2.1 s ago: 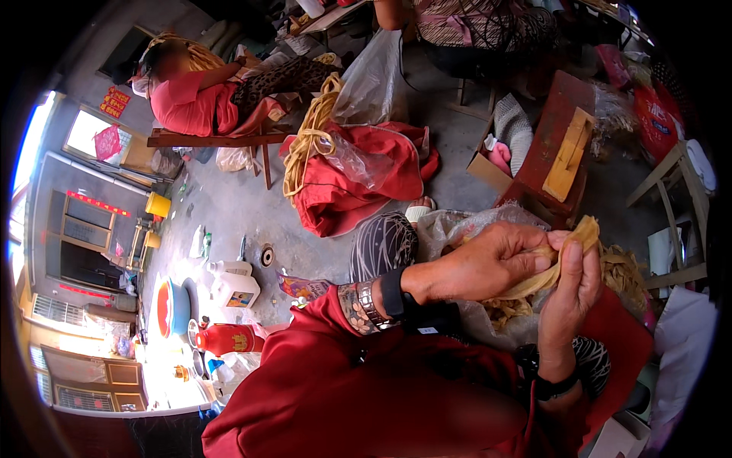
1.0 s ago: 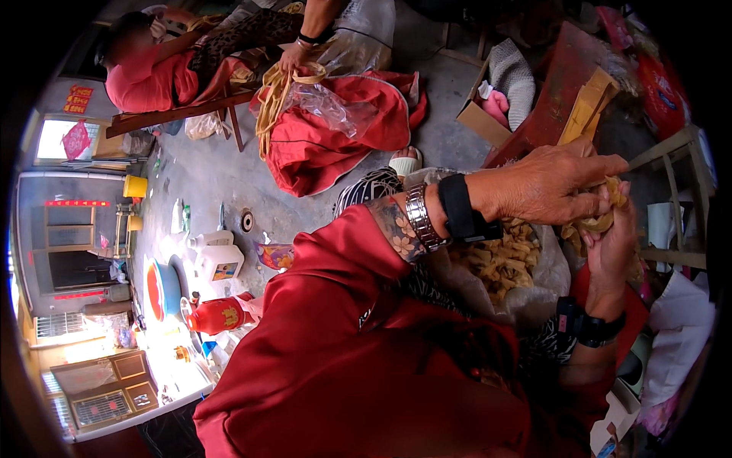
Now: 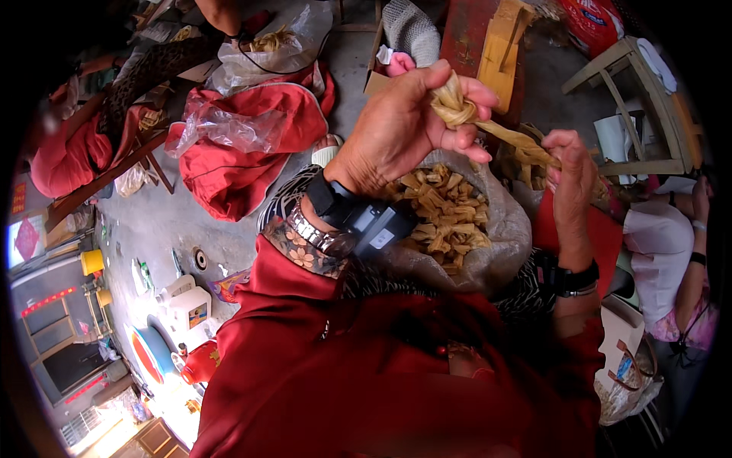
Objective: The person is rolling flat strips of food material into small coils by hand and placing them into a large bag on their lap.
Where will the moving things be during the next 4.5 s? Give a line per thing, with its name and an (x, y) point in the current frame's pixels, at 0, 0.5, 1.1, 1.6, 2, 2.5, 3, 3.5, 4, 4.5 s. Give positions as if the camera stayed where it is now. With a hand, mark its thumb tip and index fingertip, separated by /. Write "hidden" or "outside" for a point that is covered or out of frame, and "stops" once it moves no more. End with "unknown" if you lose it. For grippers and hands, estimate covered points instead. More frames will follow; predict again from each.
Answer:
long yellow tofu-skin strip: (486, 126) (477, 129) (492, 132) (489, 109) (513, 44) (462, 121) (463, 167) (484, 165) (504, 164) (484, 167)
left hand: (441, 56)/(491, 97) (431, 61)/(482, 96) (489, 108)/(485, 111) (467, 76)/(471, 79) (494, 20)/(493, 29) (457, 176)/(440, 186) (480, 161)/(483, 176) (468, 160)/(481, 147) (511, 176)/(528, 149) (488, 128)/(513, 152)
right hand: (572, 141)/(546, 143) (505, 159)/(503, 180) (504, 148)/(504, 159) (524, 129)/(525, 146) (543, 63)/(543, 71) (484, 139)/(483, 135) (469, 183)/(471, 184) (489, 147)/(472, 155) (518, 159)/(488, 143) (521, 145)/(509, 127)

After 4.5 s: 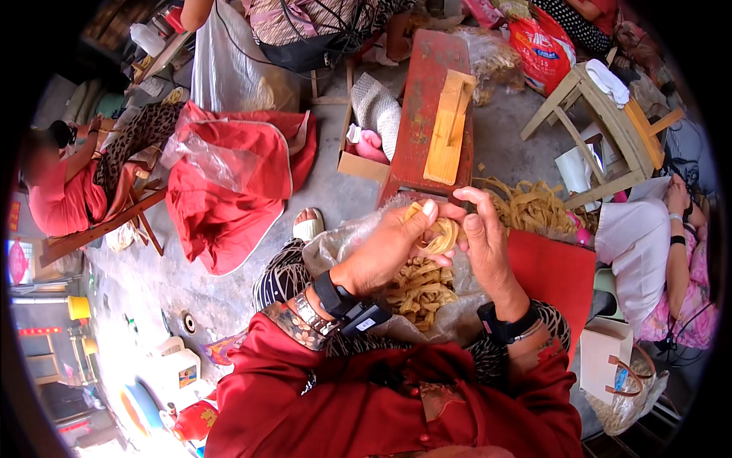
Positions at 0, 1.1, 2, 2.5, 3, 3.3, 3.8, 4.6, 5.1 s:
long yellow tofu-skin strip: (438, 235) (420, 201) (469, 149) (396, 280) (419, 200) (410, 212) (413, 225) (417, 201) (412, 206)
left hand: (437, 203)/(463, 217) (405, 182)/(404, 185) (423, 184)/(408, 198) (443, 234)/(444, 250) (419, 221)/(422, 211) (412, 218)/(411, 204) (433, 230)/(439, 190) (365, 156)/(404, 179) (404, 187)/(412, 195)
right hand: (469, 211)/(460, 195) (453, 215)/(457, 222) (473, 163)/(471, 174) (346, 344)/(361, 332) (431, 200)/(420, 214) (421, 216)/(422, 224) (431, 228)/(426, 211) (454, 217)/(462, 217) (423, 223)/(414, 218)

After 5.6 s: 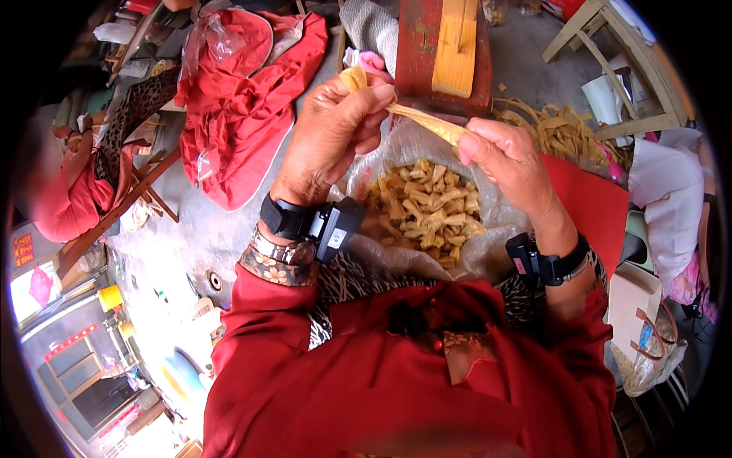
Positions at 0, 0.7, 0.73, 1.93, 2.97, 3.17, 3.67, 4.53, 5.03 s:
long yellow tofu-skin strip: (421, 118) (476, 61) (477, 62) (427, 158) (435, 140) (434, 135) (429, 134) (473, 125) (435, 144)
left hand: (387, 88)/(387, 95) (422, 45)/(415, 61) (425, 58)/(415, 75) (422, 146)/(423, 133) (409, 136)/(422, 91) (412, 129)/(425, 87) (422, 122)/(451, 105) (462, 151)/(464, 101) (386, 113)/(432, 138)
right hand: (464, 136)/(472, 158) (487, 75)/(495, 83) (488, 82)/(493, 89) (435, 133)/(425, 151) (459, 149)/(438, 127) (456, 143)/(432, 116) (459, 140)/(430, 138) (508, 131)/(486, 124) (462, 135)/(461, 119)

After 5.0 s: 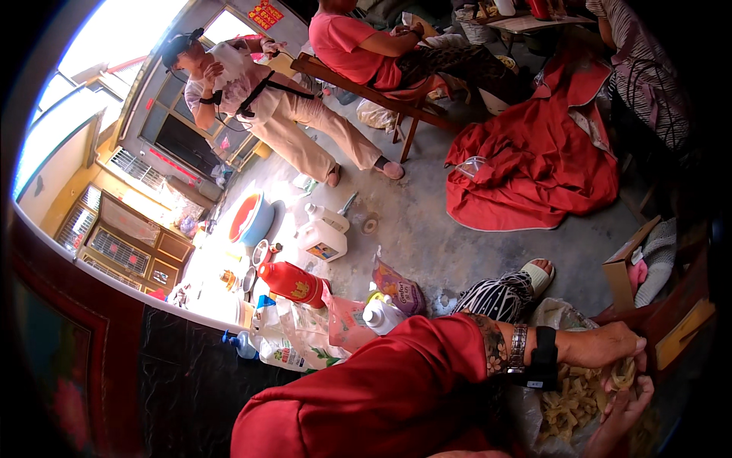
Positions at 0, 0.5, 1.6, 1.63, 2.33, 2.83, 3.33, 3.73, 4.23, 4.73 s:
long yellow tofu-skin strip: (623, 373) (623, 368) (627, 369) (627, 371) (637, 375) (698, 336) (692, 334) (686, 362) (631, 396) (602, 401)
left hand: (642, 340)/(632, 373) (645, 319)/(634, 371) (639, 349)/(636, 349) (639, 347)/(636, 348) (648, 350)/(647, 348) (702, 310)/(698, 313) (697, 307)/(693, 310) (679, 305)/(671, 303) (580, 377)/(588, 360) (592, 373)/(593, 361)
right hand: (632, 383)/(637, 372) (612, 401)/(606, 412) (619, 406)/(615, 420) (619, 407)/(615, 420) (632, 399)/(625, 410) unknown

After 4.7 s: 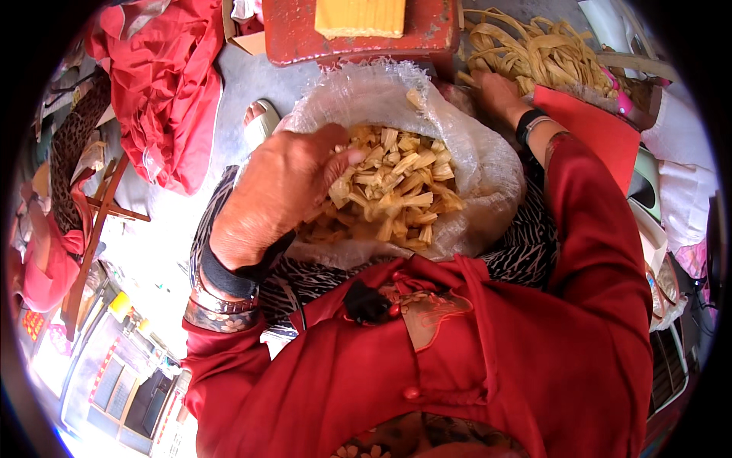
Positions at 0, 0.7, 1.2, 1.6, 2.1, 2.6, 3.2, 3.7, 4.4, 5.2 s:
long yellow tofu-skin strip: (467, 79) (459, 101) (490, 93) (488, 176) (532, 81) (554, 57) (443, 109) (465, 120) (405, 223) (374, 259)
large white woven bag of tofu-skin knots: (395, 172) (395, 172) (370, 168) (359, 190) (373, 177) (381, 183) (380, 171) (385, 277) stops
left hand: (352, 158)/(340, 141) (320, 110)/(308, 84) (292, 88)/(294, 76) (251, 68)/(258, 51) (285, 68)/(256, 40) (351, 178)/(326, 138) (329, 59)/(340, 62) (406, 127)/(436, 175) (342, 162)/(360, 202) (396, 269)/(395, 273)
right hand: (476, 86)/(473, 79) (451, 120)/(456, 87) (464, 119)/(478, 91) (484, 146)/(473, 124) (493, 88)/(504, 96) (501, 67)/(504, 53) (442, 123)/(447, 96) (434, 160)/(433, 156) (427, 307)/(418, 295) (393, 294)/(372, 238)

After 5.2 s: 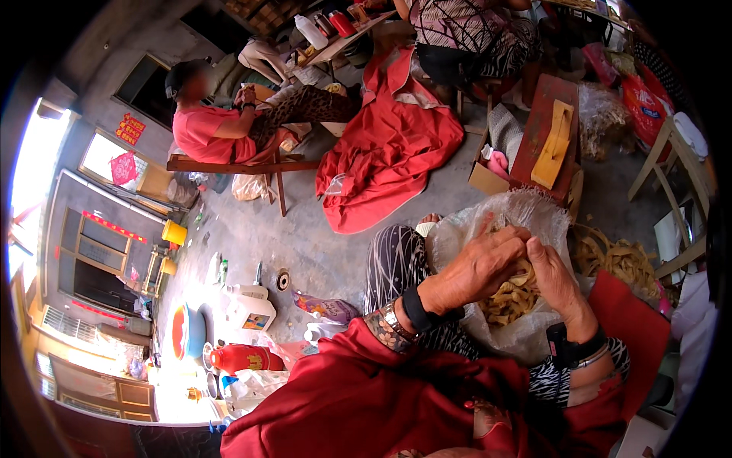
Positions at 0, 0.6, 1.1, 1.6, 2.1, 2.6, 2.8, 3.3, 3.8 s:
long yellow tofu-skin strip: (518, 245) (504, 254) (505, 265) (523, 257) (497, 234) (501, 236) (497, 235) (496, 239) (505, 236)
left hand: (517, 270)/(525, 251) (510, 259)/(513, 247) (506, 248)/(518, 241) (528, 239)/(528, 219) (471, 194)/(511, 213) (487, 210)/(505, 228) (491, 216)/(498, 226) (477, 214)/(478, 219) (493, 219)/(492, 209)
right hand: (534, 231)/(511, 255) (508, 257)/(517, 244) (517, 253)/(505, 260) (532, 234)/(521, 246) (528, 248)/(532, 251) (523, 250)/(534, 250) (516, 254)/(521, 249) (518, 259)/(529, 260) (521, 255)/(527, 248)

